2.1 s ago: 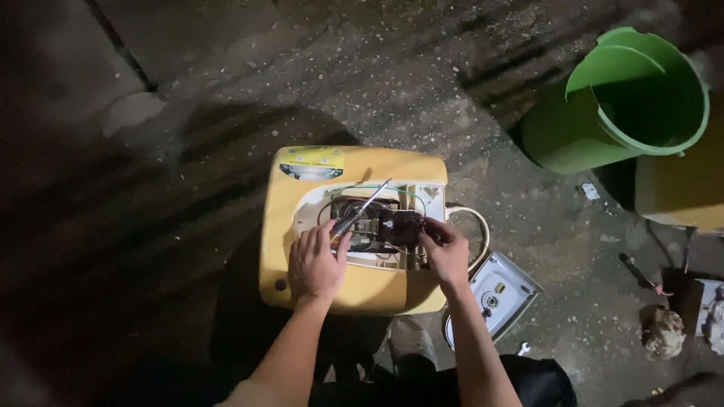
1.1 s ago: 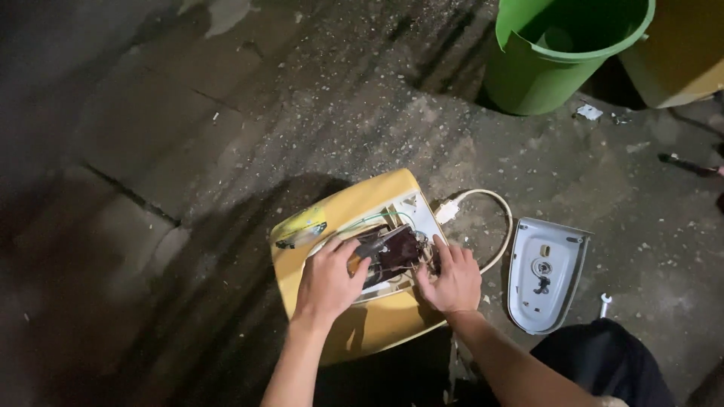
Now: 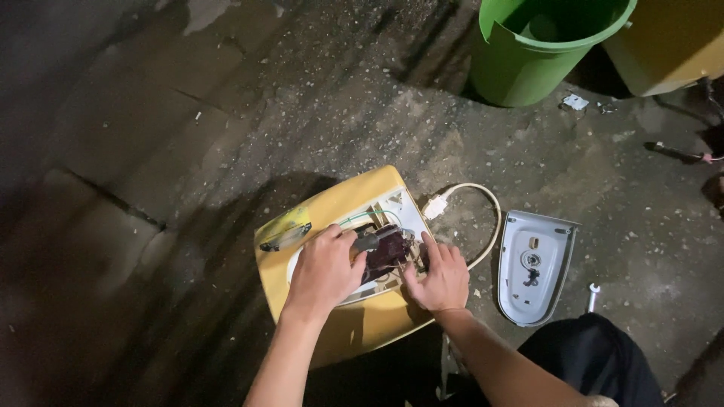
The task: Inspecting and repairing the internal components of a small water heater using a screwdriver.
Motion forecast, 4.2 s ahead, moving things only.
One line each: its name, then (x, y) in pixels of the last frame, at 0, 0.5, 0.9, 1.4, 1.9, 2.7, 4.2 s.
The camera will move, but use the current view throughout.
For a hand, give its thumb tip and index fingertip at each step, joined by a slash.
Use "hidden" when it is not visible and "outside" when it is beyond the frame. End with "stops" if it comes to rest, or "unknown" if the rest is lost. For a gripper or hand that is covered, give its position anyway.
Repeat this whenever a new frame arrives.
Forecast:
left hand: (365, 253)/(354, 238) (363, 252)/(353, 247) (363, 239)/(350, 234) (387, 217)/(383, 211) (393, 220)/(398, 218) (403, 209)/(383, 213) (389, 223)/(401, 191)

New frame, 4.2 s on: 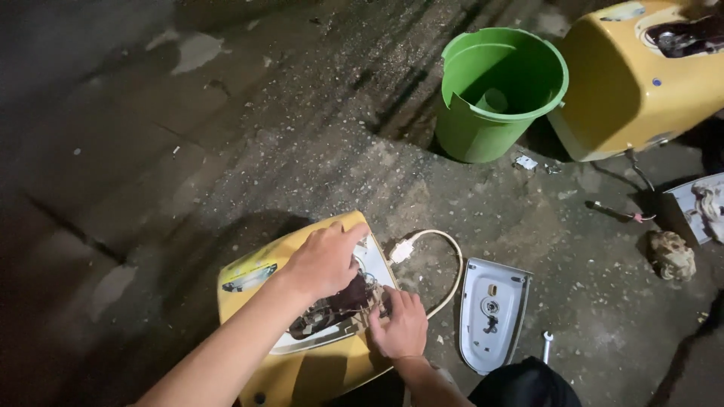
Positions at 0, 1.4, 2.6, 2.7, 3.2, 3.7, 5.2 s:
left hand: (347, 264)/(359, 234) (363, 270)/(352, 250) (337, 287)/(353, 274) (345, 292)/(340, 277) (336, 277)/(334, 275) (340, 259)/(353, 253) (354, 257)/(354, 261)

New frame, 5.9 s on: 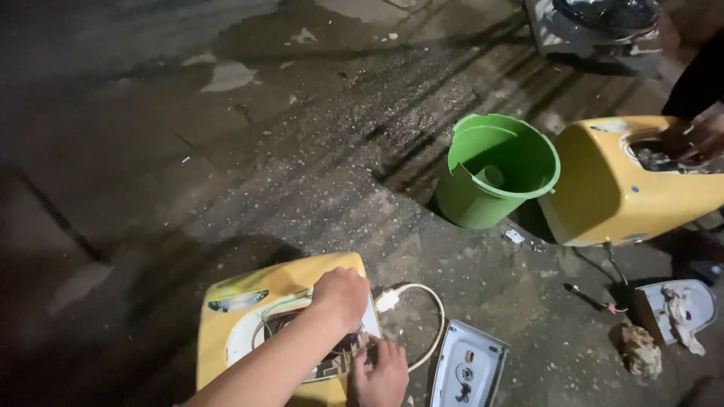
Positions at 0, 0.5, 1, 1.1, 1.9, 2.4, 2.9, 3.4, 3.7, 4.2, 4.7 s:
screwdriver with dark translucent handle: hidden hidden hidden hidden (217, 343) (237, 361) (251, 372) (259, 359) stops
left hand: (341, 310)/(345, 304) (332, 298)/(327, 297) (338, 302)/(334, 306) (317, 300)/(315, 304) (235, 351)/(235, 341) (248, 356)/(239, 350) (258, 366)/(247, 360) (270, 356)/(255, 349) stops
right hand: (362, 355)/(369, 340) (360, 353)/(368, 341) (359, 355)/(366, 342) (361, 353)/(367, 340) (369, 349)/(374, 337) (375, 347)/(378, 337) (372, 348)/(377, 337) (344, 349)/(351, 328) (302, 350)/(317, 342) (305, 349)/(312, 341) (306, 346)/(314, 344)

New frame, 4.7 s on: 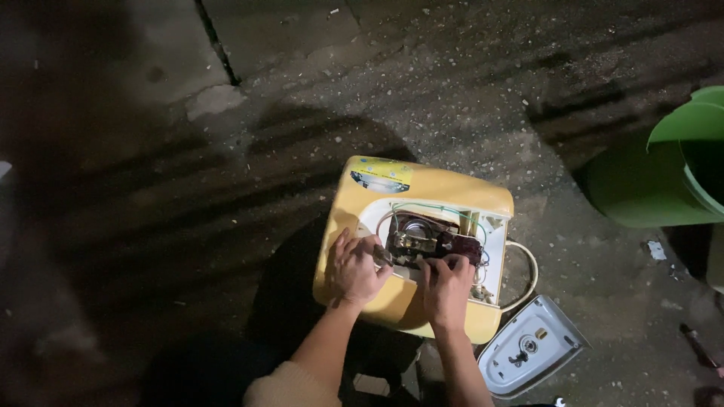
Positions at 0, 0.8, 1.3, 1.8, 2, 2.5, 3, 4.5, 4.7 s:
right hand: (419, 261)/(426, 264) (423, 260)/(428, 261) (410, 274)/(422, 277) (405, 267)/(414, 264) (409, 266)/(416, 261) (411, 264)/(416, 262) (411, 262)/(417, 265) (415, 260)/(428, 263) (433, 254)/(438, 245)

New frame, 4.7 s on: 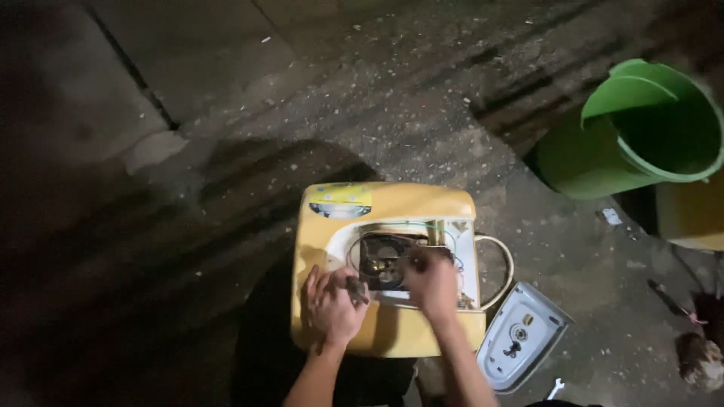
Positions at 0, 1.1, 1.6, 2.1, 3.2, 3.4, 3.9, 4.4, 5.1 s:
screwdriver with dark translucent handle: (356, 289) (327, 290) (322, 296) (317, 288) outside outside outside outside outside
small metal screw fitting: hidden hidden (516, 345) (513, 347) outside outside outside outside outside
left hand: (362, 283)/(353, 274) (336, 285)/(334, 271) (337, 287)/(333, 274) (340, 283)/(333, 276) outside outside outside outside outside
right hand: (407, 265)/(410, 255) (546, 289)/(547, 294) (516, 354)/(523, 350) (521, 346)/(525, 346) outside outside outside outside outside

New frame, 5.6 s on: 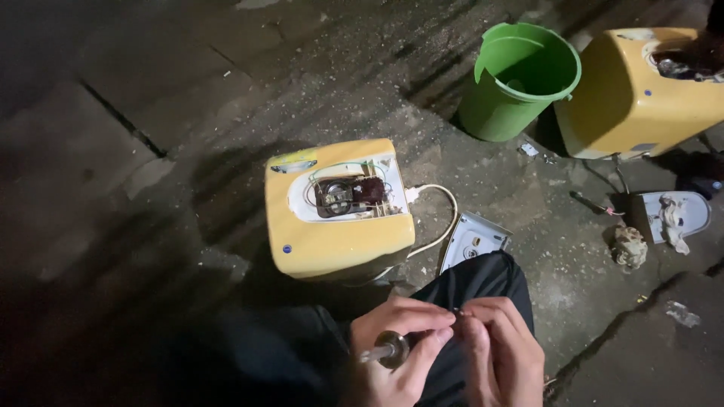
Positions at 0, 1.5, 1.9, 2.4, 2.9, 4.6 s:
screwdriver with dark translucent handle: (387, 350) (400, 352) (394, 344) (405, 355) (404, 366) hidden
small metal screw fitting: (458, 313) (468, 323) (463, 319) (466, 323) (465, 335) (386, 211)
left hand: (447, 336)/(448, 325) (453, 346)/(453, 335) (450, 338)/(450, 329) (455, 345)/(454, 333) (453, 351)/(454, 340) unknown
right hand: (473, 326)/(459, 326) (481, 333)/(460, 332) (472, 332)/(459, 322) (484, 332)/(464, 345) (478, 343)/(462, 349) (396, 217)/(389, 213)

